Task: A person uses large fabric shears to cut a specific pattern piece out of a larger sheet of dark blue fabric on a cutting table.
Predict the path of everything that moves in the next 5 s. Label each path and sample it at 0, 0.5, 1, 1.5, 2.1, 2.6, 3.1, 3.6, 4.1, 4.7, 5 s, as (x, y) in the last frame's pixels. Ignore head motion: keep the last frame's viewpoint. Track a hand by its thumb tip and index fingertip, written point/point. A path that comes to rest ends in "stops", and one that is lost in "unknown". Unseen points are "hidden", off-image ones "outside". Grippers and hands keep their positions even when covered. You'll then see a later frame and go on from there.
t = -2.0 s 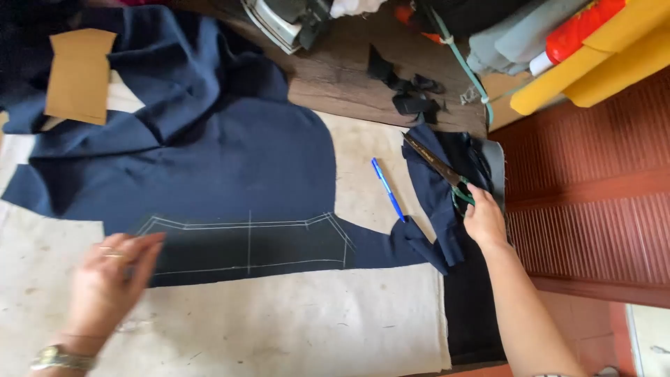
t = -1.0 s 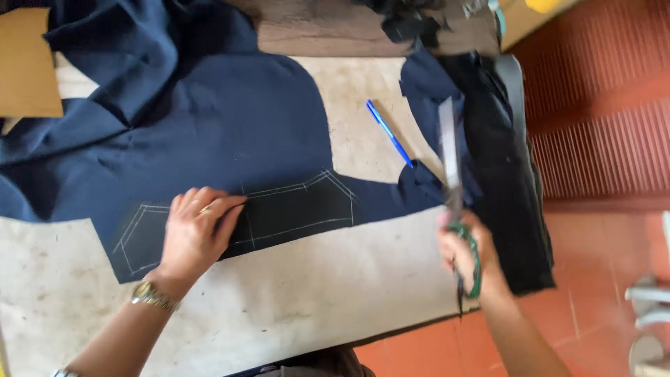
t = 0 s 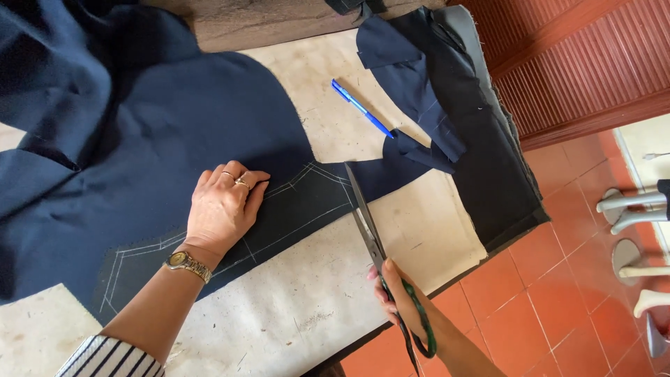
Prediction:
green-handled fabric shears: (381, 262) (380, 257) (380, 255) (378, 255) (387, 240) (449, 228) (471, 259) (500, 221) (456, 209) (420, 219) (408, 214)
navy fabric offcut strip: (421, 110) (421, 110) (421, 110) (421, 110) (421, 110) (421, 110) (418, 116) (430, 101) (413, 97) stops
left hand: (262, 181)/(265, 177) (263, 180)/(266, 177) (263, 180)/(264, 175) (263, 180)/(266, 176) (264, 179)/(269, 175) (284, 175)/(282, 177) (414, 156)/(419, 152) (452, 86)/(452, 64) (323, 249)/(321, 223) (317, 241)/(312, 219) (317, 239)/(313, 216)
right hand: (389, 260)/(368, 282) (389, 255)/(372, 278) (385, 256)/(375, 281) (381, 251)/(376, 288) (387, 239)/(383, 275) (453, 232)/(448, 258) (481, 274)/(470, 277) (520, 241)/(501, 222) (470, 211)/(462, 234) (430, 224)/(429, 246) (416, 220)/(419, 239)

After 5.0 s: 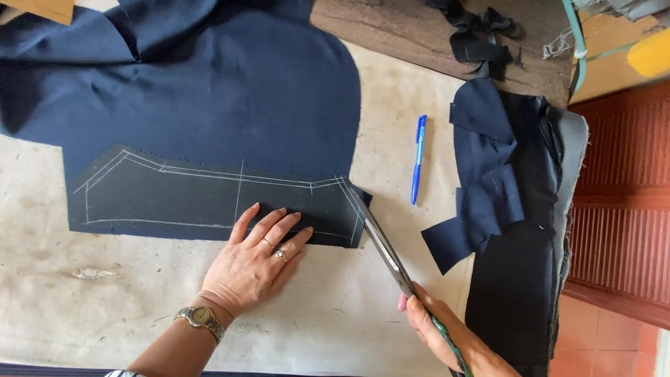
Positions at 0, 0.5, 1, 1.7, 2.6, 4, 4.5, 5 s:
green-handled fabric shears: (406, 285) (407, 280) (408, 282) (408, 281) (408, 284) (407, 283) (406, 285) (397, 269)
right hand: (410, 297)/(400, 317) (410, 293)/(402, 311) (412, 295)/(399, 305) (408, 299)/(414, 319) (404, 299)/(419, 322) (404, 298)/(416, 323) (403, 300)/(421, 324) (392, 280)/(405, 305)

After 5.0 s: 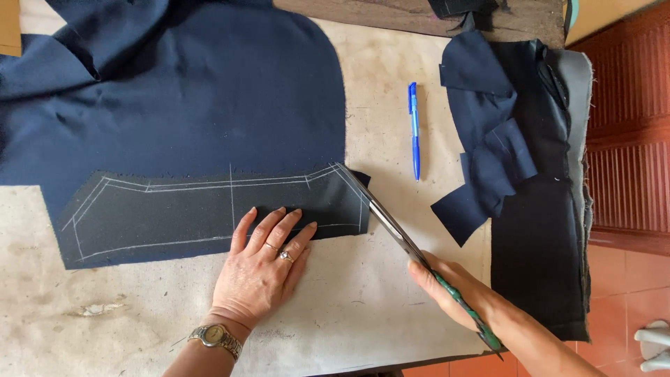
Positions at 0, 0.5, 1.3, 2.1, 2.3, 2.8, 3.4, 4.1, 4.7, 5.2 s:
green-handled fabric shears: (412, 250) (412, 250) (412, 249) (411, 249) (419, 249) (464, 195) (440, 134) (433, 131) (433, 133) (418, 141)
left hand: (306, 249)/(315, 224) (306, 249)/(315, 224) (306, 248)/(315, 224) (306, 249)/(315, 224) (305, 249)/(315, 223) (351, 256)/(352, 229) stops
right hand: (409, 263)/(428, 286) (409, 261)/(431, 286) (411, 258)/(433, 288) (407, 261)/(435, 284) (418, 262)/(436, 283) (480, 207)/(491, 224) (449, 148)/(462, 148) (445, 145)/(468, 131) (451, 148)/(465, 138) (432, 153)/(453, 144)

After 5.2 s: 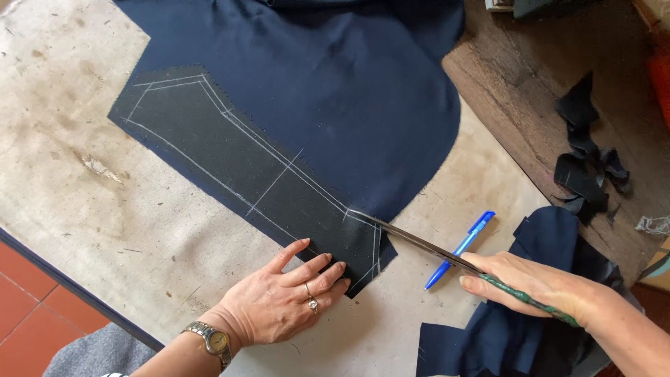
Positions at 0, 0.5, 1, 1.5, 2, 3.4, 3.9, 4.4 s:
green-handled fabric shears: (456, 261) (456, 256) (459, 259) (456, 265) (433, 274) (430, 272) (414, 263) (408, 259)
right hand: (460, 282)/(482, 290) (465, 279)/(493, 288) (460, 282)/(487, 285) (466, 291)/(490, 301) (428, 290)/(452, 309) (424, 287)/(451, 305) (409, 281)/(420, 301) (398, 271)/(418, 292)

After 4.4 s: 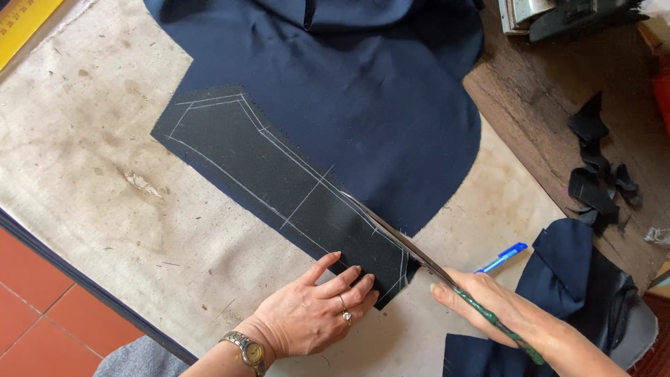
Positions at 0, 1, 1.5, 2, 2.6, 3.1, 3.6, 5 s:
green-handled fabric shears: (438, 272) (414, 254) (409, 248) (402, 243) (386, 230) (389, 230) (370, 218) (348, 213)
left hand: (351, 318)/(378, 292) (262, 228)/(280, 200) (259, 226)/(280, 200) (258, 226)/(277, 200) (257, 225)/(276, 198) (256, 223)/(272, 193) (256, 223)/(261, 180) (252, 221)/(257, 179)
right hand: (429, 284)/(448, 305) (408, 271)/(399, 272) (420, 281)/(406, 242) (393, 261)/(411, 276) (379, 246)/(406, 264) (381, 246)/(406, 261) (357, 227)/(372, 253) (340, 243)/(343, 216)

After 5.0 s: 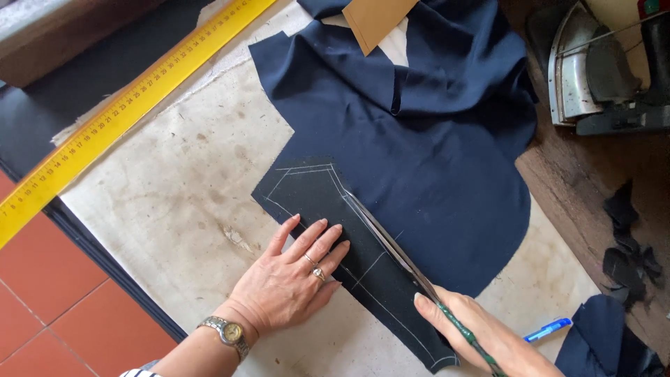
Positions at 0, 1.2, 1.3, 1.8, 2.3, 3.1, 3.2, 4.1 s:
green-handled fabric shears: (424, 283) (393, 268) (391, 266) (390, 267) (385, 257) (437, 178) (437, 171) (436, 160)
left hand: (342, 285)/(348, 246) (336, 281)/(346, 241) (337, 282)/(346, 241) (336, 280)/(345, 239) (335, 279)/(345, 240) (309, 247)/(320, 215) stops
right hand: (423, 314)/(413, 282) (400, 352)/(384, 294) (402, 334)/(377, 288) (372, 273)/(361, 280) (388, 327)/(369, 274) (451, 192)/(466, 199) (446, 187)/(463, 191) (451, 173)/(470, 175)

